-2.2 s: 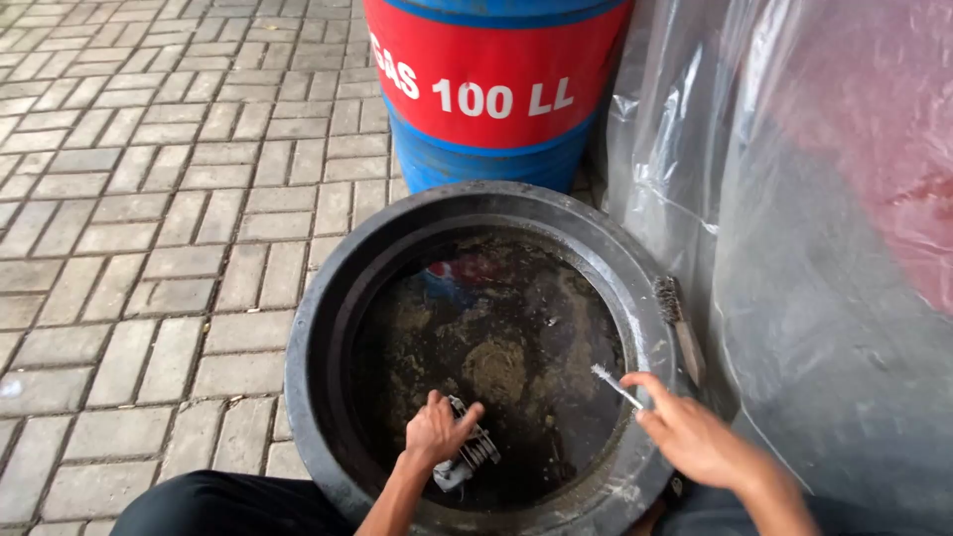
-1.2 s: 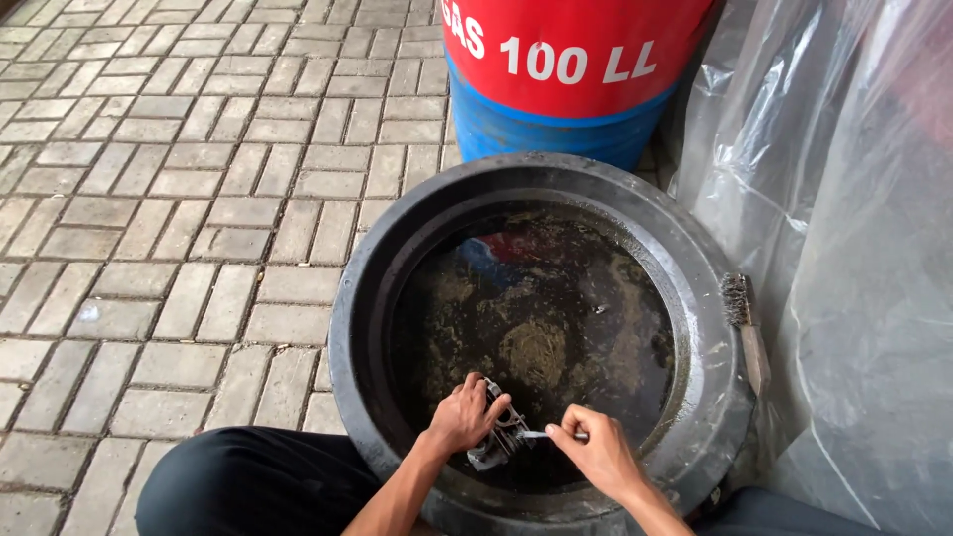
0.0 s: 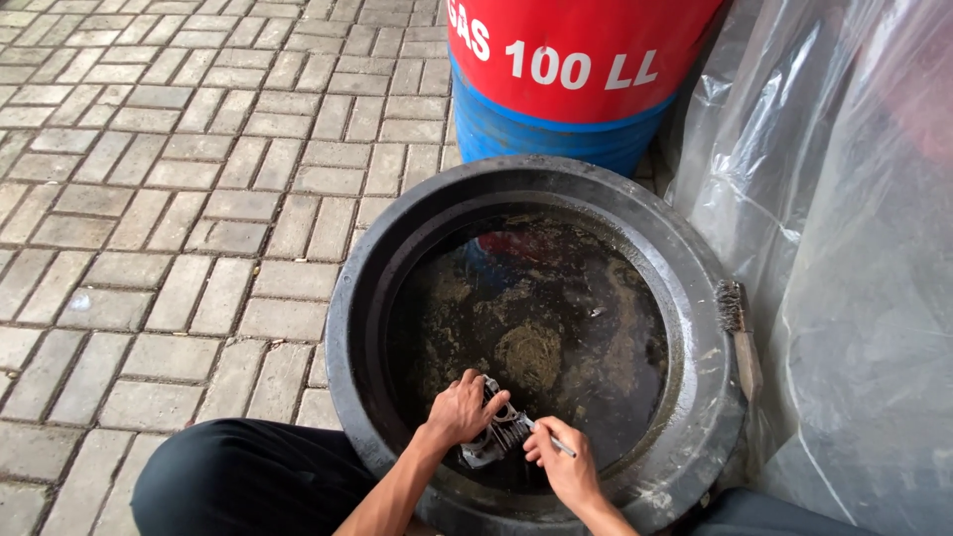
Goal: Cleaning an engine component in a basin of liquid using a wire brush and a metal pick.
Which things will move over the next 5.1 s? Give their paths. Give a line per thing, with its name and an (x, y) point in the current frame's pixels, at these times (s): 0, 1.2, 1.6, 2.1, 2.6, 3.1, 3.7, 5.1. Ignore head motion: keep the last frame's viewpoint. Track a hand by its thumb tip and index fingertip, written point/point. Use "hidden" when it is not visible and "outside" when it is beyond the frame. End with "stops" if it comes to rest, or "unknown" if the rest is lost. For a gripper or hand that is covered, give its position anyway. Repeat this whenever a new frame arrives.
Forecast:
right hand: (538, 428)/(527, 435) (535, 442)/(533, 459) (531, 436)/(532, 453) (532, 435)/(525, 445) (527, 435)/(524, 450) (528, 423)/(524, 435) (528, 420)/(523, 430) (540, 429)/(533, 437)

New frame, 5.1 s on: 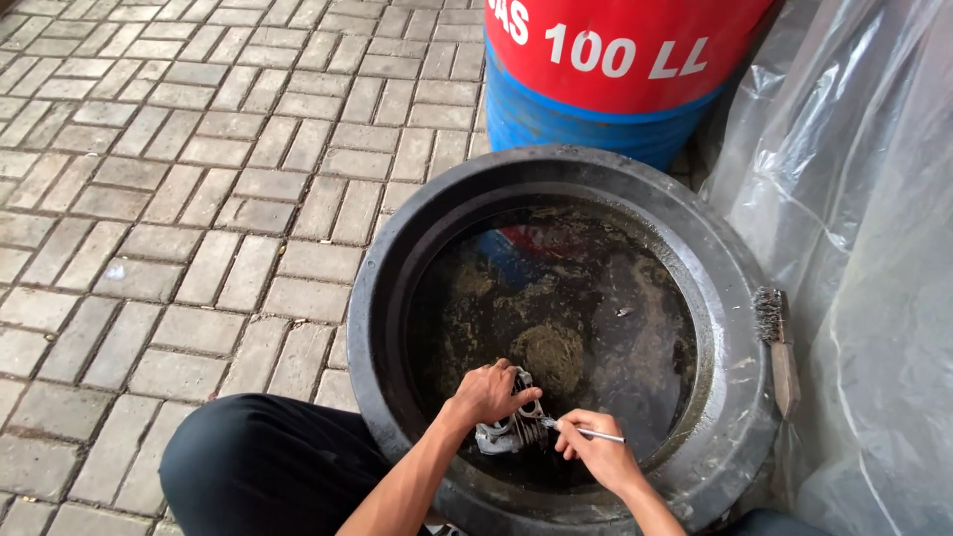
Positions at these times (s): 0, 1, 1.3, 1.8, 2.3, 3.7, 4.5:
small thin-handled cleaning brush: (581, 432) (563, 436) (564, 437) (566, 431) (567, 433) (563, 446) (571, 434)
right hand: (561, 426)/(553, 434) (552, 433)/(553, 451) (555, 434)/(559, 451) (553, 426)/(554, 441) (555, 429)/(556, 442) (555, 446)/(560, 460) (561, 434)/(558, 449)

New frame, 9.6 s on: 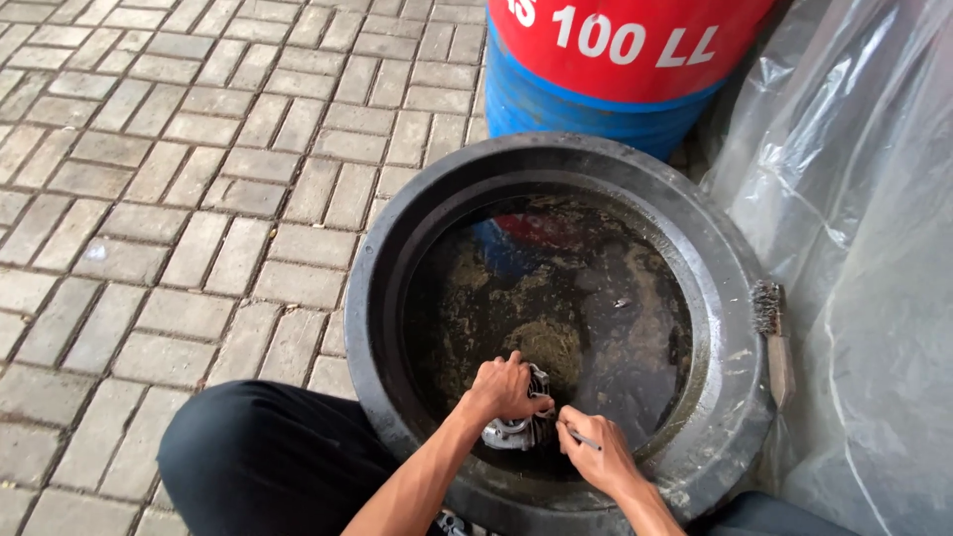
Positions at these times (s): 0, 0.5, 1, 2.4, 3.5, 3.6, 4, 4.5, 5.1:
small thin-handled cleaning brush: (573, 433) (579, 426) (581, 436) (579, 425) (579, 421) (585, 421) (571, 425) (575, 437) (576, 400)
left hand: (549, 403)/(510, 388) (550, 399)/(509, 386) (549, 398)/(509, 385) (549, 396)/(509, 381) (551, 397)/(509, 384) (549, 397)/(510, 383) (547, 400)/(508, 386) (541, 401)/(503, 383) (536, 374)/(500, 368)
right hand: (562, 427)/(568, 439) (562, 424)/(564, 438) (575, 438)/(580, 451) (564, 418)/(579, 434) (563, 414)/(561, 431) (563, 414)/(558, 430) (555, 417)/(552, 432) (554, 425)/(556, 430) (556, 392)/(555, 404)

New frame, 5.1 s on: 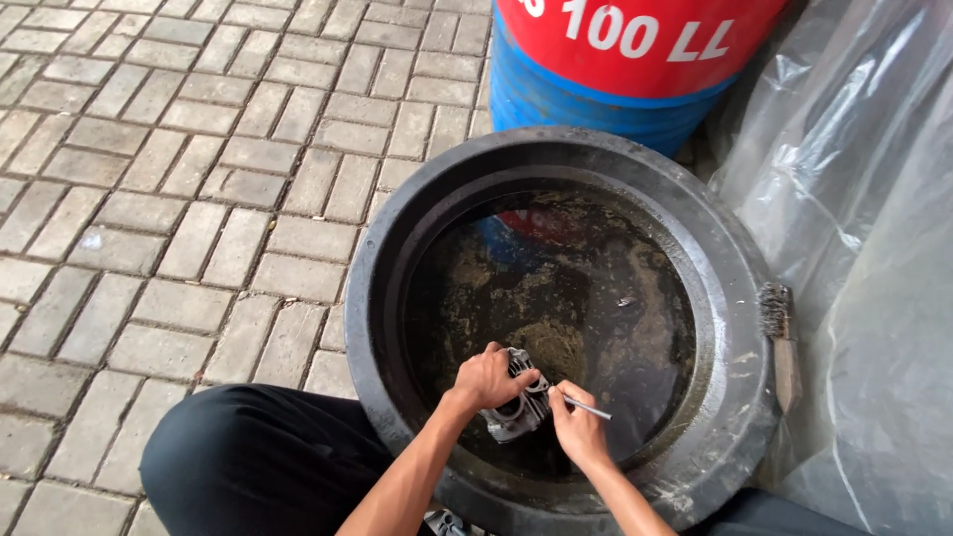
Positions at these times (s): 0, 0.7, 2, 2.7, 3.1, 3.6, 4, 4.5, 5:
small thin-handled cleaning brush: (575, 402) (567, 403) (562, 395) (604, 377) (582, 397) (582, 396) (558, 405) (557, 406) (554, 398)
right hand: (554, 393)/(553, 406) (552, 390)/(558, 400) (547, 391)/(549, 397) (586, 357)/(586, 372) (556, 394)/(570, 408) (558, 390)/(565, 401) (546, 396)/(545, 397) (548, 400)/(555, 407) (542, 394)/(547, 395)

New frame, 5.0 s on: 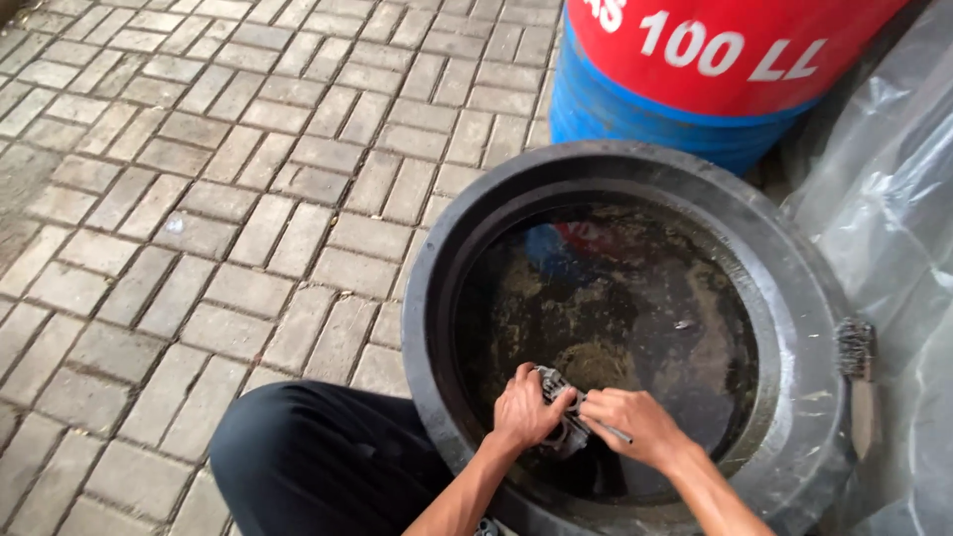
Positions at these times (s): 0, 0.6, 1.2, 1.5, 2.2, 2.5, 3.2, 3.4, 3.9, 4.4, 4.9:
right hand: (587, 418)/(593, 419) (585, 419)/(590, 421) (594, 418)/(603, 421) (594, 419)/(591, 415) (588, 421)/(584, 416) (597, 422)/(606, 426) (604, 432)/(600, 424) (594, 424)/(594, 425) stops

